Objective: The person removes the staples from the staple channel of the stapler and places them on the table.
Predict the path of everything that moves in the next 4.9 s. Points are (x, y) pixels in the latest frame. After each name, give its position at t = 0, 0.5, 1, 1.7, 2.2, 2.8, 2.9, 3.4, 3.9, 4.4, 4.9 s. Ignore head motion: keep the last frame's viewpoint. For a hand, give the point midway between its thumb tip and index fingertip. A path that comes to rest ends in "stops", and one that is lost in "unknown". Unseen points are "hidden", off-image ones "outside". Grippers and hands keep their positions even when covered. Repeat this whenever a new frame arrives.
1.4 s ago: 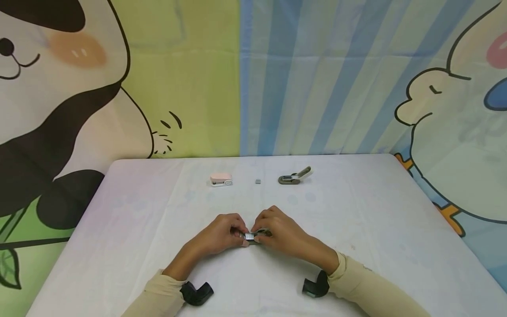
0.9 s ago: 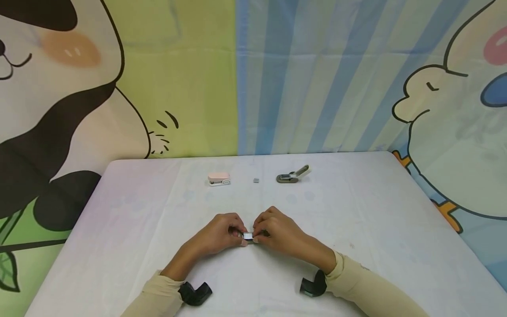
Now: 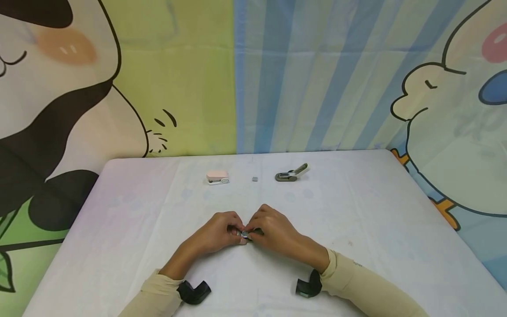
white and olive stapler: (249, 236) (248, 236) (255, 237) (257, 234) stops
silver strip of staples: (246, 234) (245, 234) (249, 227) (257, 193) (253, 189) stops
right hand: (245, 234) (246, 233) (251, 227) (258, 192) (254, 188) (254, 187) (254, 187) (255, 189) (255, 198) (263, 232) (267, 234)

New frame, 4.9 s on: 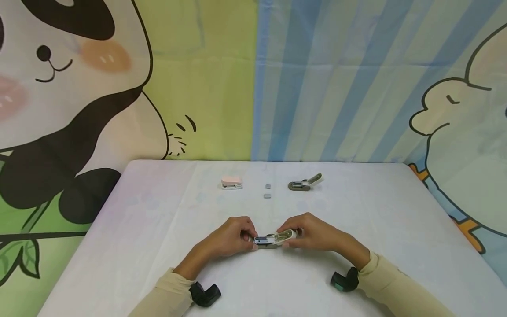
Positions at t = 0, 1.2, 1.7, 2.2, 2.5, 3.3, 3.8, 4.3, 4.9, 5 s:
white and olive stapler: (273, 240) (304, 209) (312, 202) (311, 202) (307, 198) stops
left hand: (256, 245) (287, 213) (296, 204) (295, 203) (289, 195) (264, 182) (242, 172) (224, 177) (225, 182) (224, 183)
right hand: (279, 240) (311, 206) (317, 198) (316, 198) (318, 188) (284, 174) (256, 174) (241, 176) (237, 183) (237, 183)

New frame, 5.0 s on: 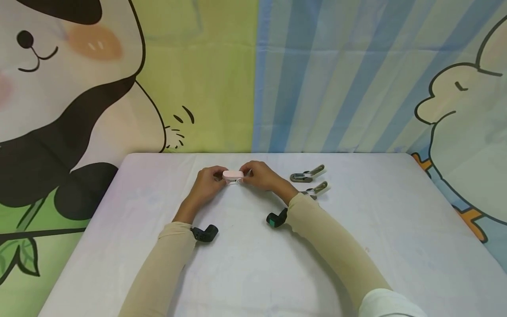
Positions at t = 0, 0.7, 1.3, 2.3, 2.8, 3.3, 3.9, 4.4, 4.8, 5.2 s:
pink stapler: (233, 176) (237, 182) (253, 197) (266, 233) (267, 232) (266, 234) stops
left hand: (225, 176) (229, 181) (244, 198) (258, 234) (259, 232) (259, 235) (259, 238) stops
right hand: (238, 177) (242, 183) (259, 201) (273, 237) (274, 237) (266, 229) (253, 234) stops

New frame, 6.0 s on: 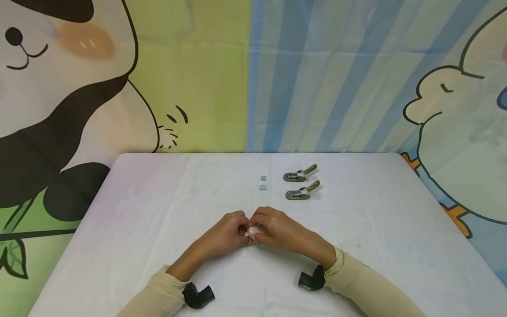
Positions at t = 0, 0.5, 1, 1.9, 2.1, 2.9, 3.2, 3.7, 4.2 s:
pink stapler: (255, 232) (259, 232) (262, 232) (267, 232) (267, 232) (256, 236) stops
right hand: (249, 233) (256, 230) (267, 226) (286, 230) (286, 230) (259, 235) (259, 238) (257, 238) (253, 234)

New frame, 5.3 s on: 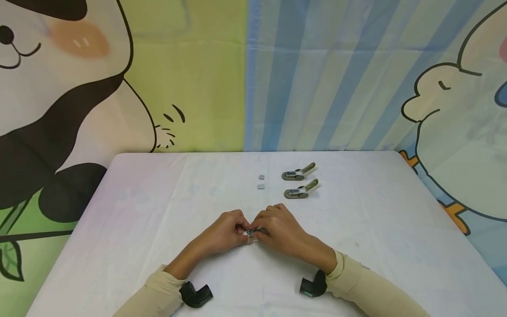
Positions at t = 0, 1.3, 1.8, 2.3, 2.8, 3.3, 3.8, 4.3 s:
pink stapler: (255, 234) (267, 232) stops
silver strip of staples: (250, 232) (264, 200) stops
right hand: (250, 232) (263, 200) (259, 199) (260, 201) (261, 201) (261, 201) (268, 203) (281, 229)

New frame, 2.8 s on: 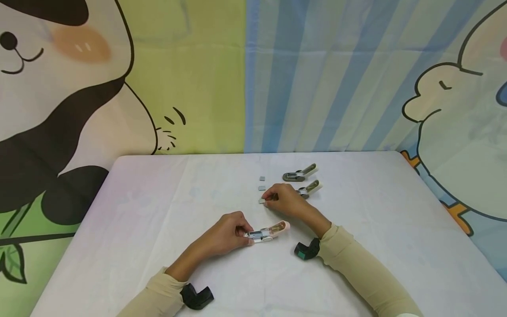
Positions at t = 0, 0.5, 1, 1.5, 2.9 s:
pink stapler: (267, 232) (267, 232) (267, 233) (267, 233) (297, 210)
left hand: (250, 240) (250, 240) (250, 241) (250, 241) (279, 215)
right hand: (262, 202) (262, 203) (268, 204) (281, 230) (311, 208)

